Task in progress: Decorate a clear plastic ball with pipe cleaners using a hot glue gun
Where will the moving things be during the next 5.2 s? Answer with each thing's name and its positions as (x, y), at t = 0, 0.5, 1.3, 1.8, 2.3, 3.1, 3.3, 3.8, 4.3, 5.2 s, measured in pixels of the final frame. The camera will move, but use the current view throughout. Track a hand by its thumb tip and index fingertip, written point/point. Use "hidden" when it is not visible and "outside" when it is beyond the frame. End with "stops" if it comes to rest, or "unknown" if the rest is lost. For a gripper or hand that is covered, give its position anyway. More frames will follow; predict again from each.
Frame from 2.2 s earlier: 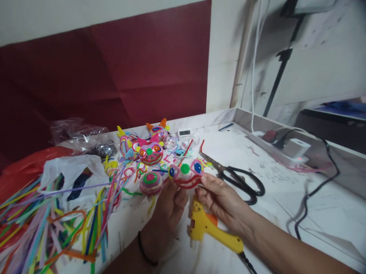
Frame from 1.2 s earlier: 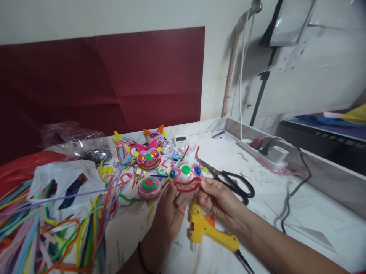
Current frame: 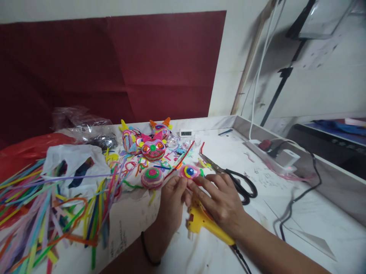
pink pipe-cleaner face with blue eyes and red mouth: (190, 174) (192, 173) (192, 172) (192, 172) (188, 171) (172, 161) (172, 161) (173, 160) (174, 161) (177, 164)
yellow hot glue gun: (203, 221) (203, 221) (203, 221) (203, 221) (203, 221) (199, 217) (198, 217) (197, 216) (206, 214) (207, 200)
left hand: (185, 177)/(186, 191) (190, 177)/(189, 187) (191, 180)/(191, 186) (190, 178)/(191, 184) (182, 174)/(182, 177) (162, 168)/(159, 172) (161, 169)/(159, 173) (163, 167)/(160, 172) (169, 166)/(163, 178) (173, 169)/(175, 173)
right hand: (198, 198)/(187, 183) (199, 194)/(189, 183) (201, 192)/(190, 181) (201, 192)/(190, 181) (205, 185)/(195, 177) (213, 231)/(209, 220) (207, 229)/(197, 211) (206, 227)/(205, 217) (226, 226)/(209, 215) (213, 212)/(202, 203)

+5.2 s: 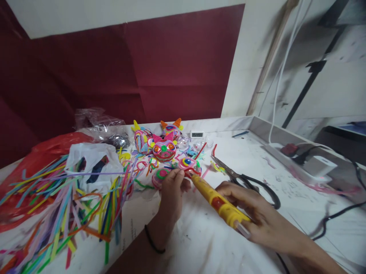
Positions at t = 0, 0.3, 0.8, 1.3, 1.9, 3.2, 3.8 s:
yellow hot glue gun: (222, 206) (220, 205) (217, 206) (216, 207) (217, 208) (216, 209) (210, 209)
left hand: (185, 170)/(187, 174) (187, 171)/(188, 175) (187, 171)/(186, 175) (186, 170)/(185, 176) (187, 172)/(186, 176) (180, 167)/(180, 170) (184, 168)/(184, 172)
right hand: (230, 220)/(218, 210) (229, 219)/(216, 208) (231, 221)/(214, 210) (228, 221)/(212, 210) (229, 219)/(212, 209) (227, 220)/(214, 205) (222, 223)/(209, 204)

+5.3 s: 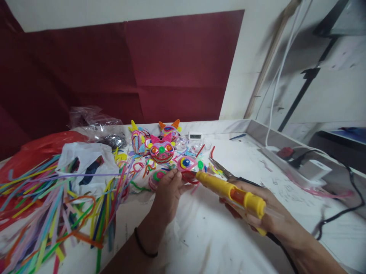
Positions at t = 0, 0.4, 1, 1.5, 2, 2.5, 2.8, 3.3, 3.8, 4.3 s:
yellow hot glue gun: (236, 197) (240, 195) (244, 191) (244, 187) (244, 183) stops
right hand: (240, 213)/(225, 202) (243, 210)/(226, 198) (253, 207)/(231, 201) (252, 194)/(234, 197) (252, 188)/(233, 194) (253, 191)/(234, 194) stops

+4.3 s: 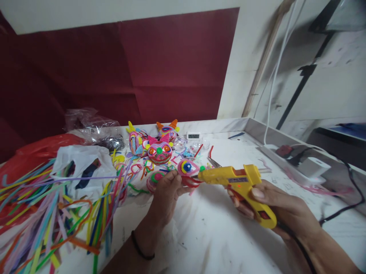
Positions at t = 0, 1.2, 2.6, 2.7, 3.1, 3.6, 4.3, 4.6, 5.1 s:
right hand: (251, 193)/(234, 194) (251, 193)/(235, 198) (250, 193)/(235, 197) (249, 193)/(234, 197) (249, 193)/(235, 199) (249, 194)/(233, 195) (251, 195)/(236, 203) (254, 195)/(228, 192) (256, 194)/(231, 195)

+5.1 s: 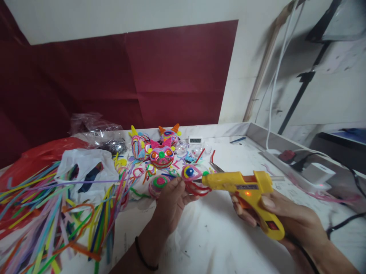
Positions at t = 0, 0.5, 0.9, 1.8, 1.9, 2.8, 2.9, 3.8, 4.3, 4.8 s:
pink pipe-cleaner face with blue eyes and red mouth: (194, 179) (198, 180) (176, 167) (182, 170) (183, 171) (187, 174) (188, 174) (191, 176) (193, 176) (195, 177)
yellow hot glue gun: (251, 191) (269, 194) (222, 195) (201, 231) stops
left hand: (188, 181)/(188, 182) (188, 181)/(191, 181) (171, 172)/(173, 175) (178, 176)/(181, 179) (179, 177)/(182, 180) (184, 181)/(187, 183) (184, 181)/(187, 184) (187, 182)/(188, 185) (189, 182)/(190, 185) (192, 184)/(191, 187)
right hand: (261, 200)/(235, 201) (286, 208)/(246, 195) (226, 206)/(225, 194) (209, 208)/(195, 189) (203, 205)/(188, 185) (200, 197)/(189, 181) (200, 197)/(189, 181) (203, 210)/(190, 182) (204, 211)/(191, 184) (203, 210)/(193, 185)

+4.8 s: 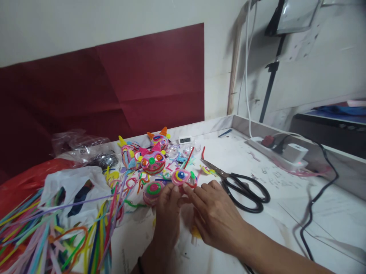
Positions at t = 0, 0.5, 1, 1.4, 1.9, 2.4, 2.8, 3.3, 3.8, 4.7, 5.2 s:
right hand: (195, 210)/(183, 187) (196, 212)/(183, 189) (195, 210)/(185, 190) (197, 210)/(186, 189) (196, 210)/(186, 189) (197, 211)/(188, 191) (197, 211)/(187, 194) (197, 211)/(187, 193) (195, 210)/(187, 190) stops

